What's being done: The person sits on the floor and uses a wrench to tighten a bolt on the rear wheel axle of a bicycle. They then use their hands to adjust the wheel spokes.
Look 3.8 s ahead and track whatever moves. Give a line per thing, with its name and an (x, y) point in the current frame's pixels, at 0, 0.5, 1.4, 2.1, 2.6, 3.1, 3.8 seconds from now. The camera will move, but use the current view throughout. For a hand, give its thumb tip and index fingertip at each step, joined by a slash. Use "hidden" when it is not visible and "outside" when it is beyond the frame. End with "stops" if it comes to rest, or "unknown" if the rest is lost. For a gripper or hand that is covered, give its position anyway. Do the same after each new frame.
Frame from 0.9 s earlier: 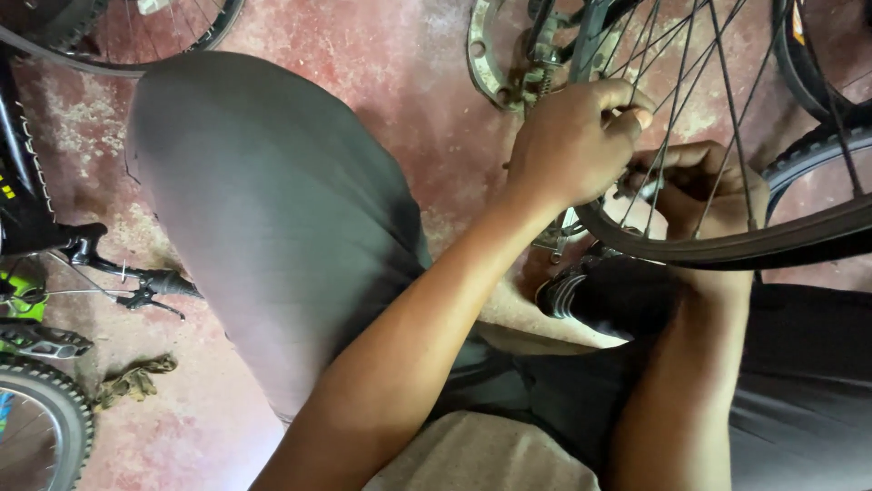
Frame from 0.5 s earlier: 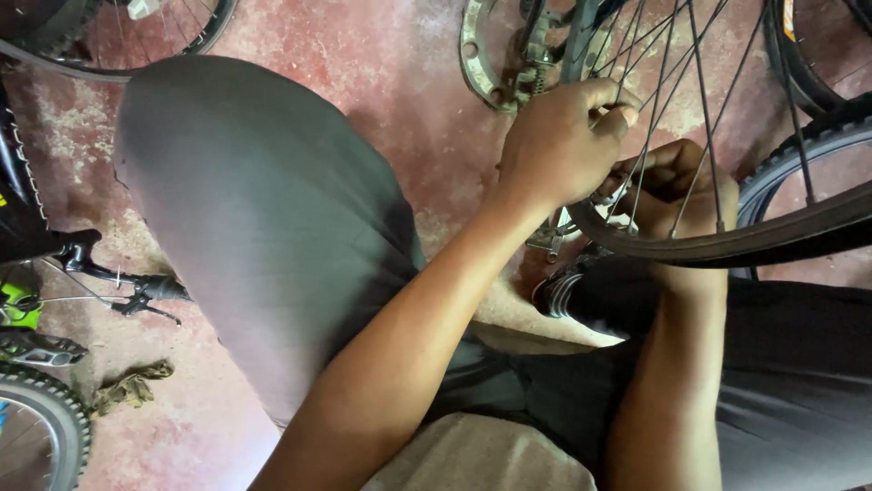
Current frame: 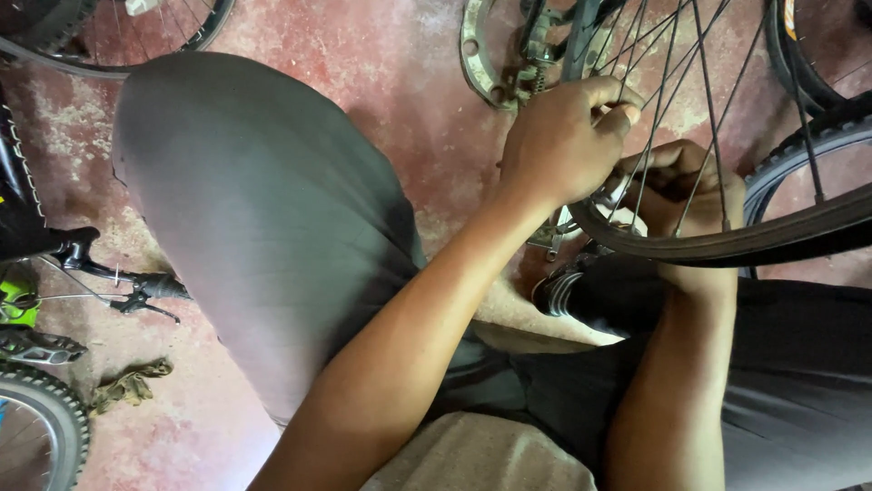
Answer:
right hand: (632, 191)/(633, 169) (624, 179)/(642, 167) (615, 189)/(615, 167) (626, 186)/(635, 162) (623, 205)/(628, 160) (619, 191)/(634, 169) (614, 187)/(631, 172)

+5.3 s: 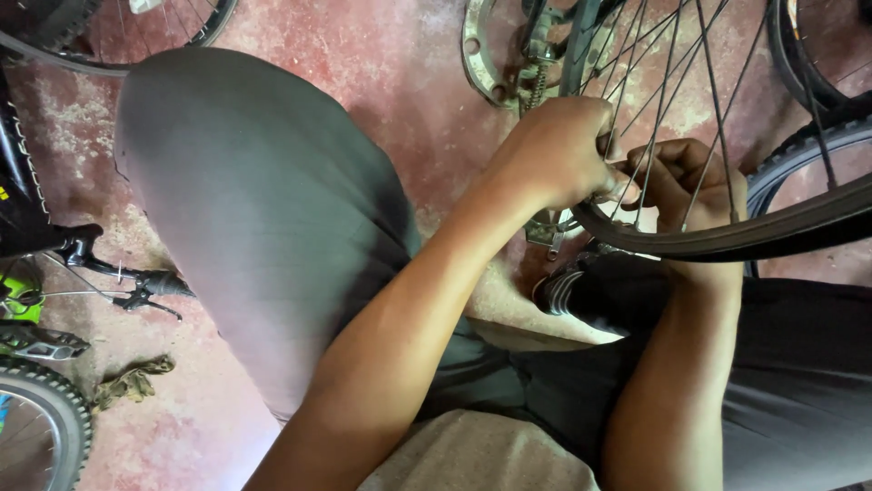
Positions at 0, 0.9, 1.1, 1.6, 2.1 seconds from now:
small metal spoke wrench: (623, 192) (621, 140) (625, 143) (636, 148) (647, 154)
left hand: (618, 187)/(596, 149) (600, 171)/(569, 148) (582, 166)/(568, 153) (576, 153)/(593, 127) (645, 83)/(643, 67)
right hand: (644, 161)/(641, 157) (629, 163)/(624, 157) (626, 168)/(620, 153) (628, 189)/(621, 150) (650, 162)/(653, 145)

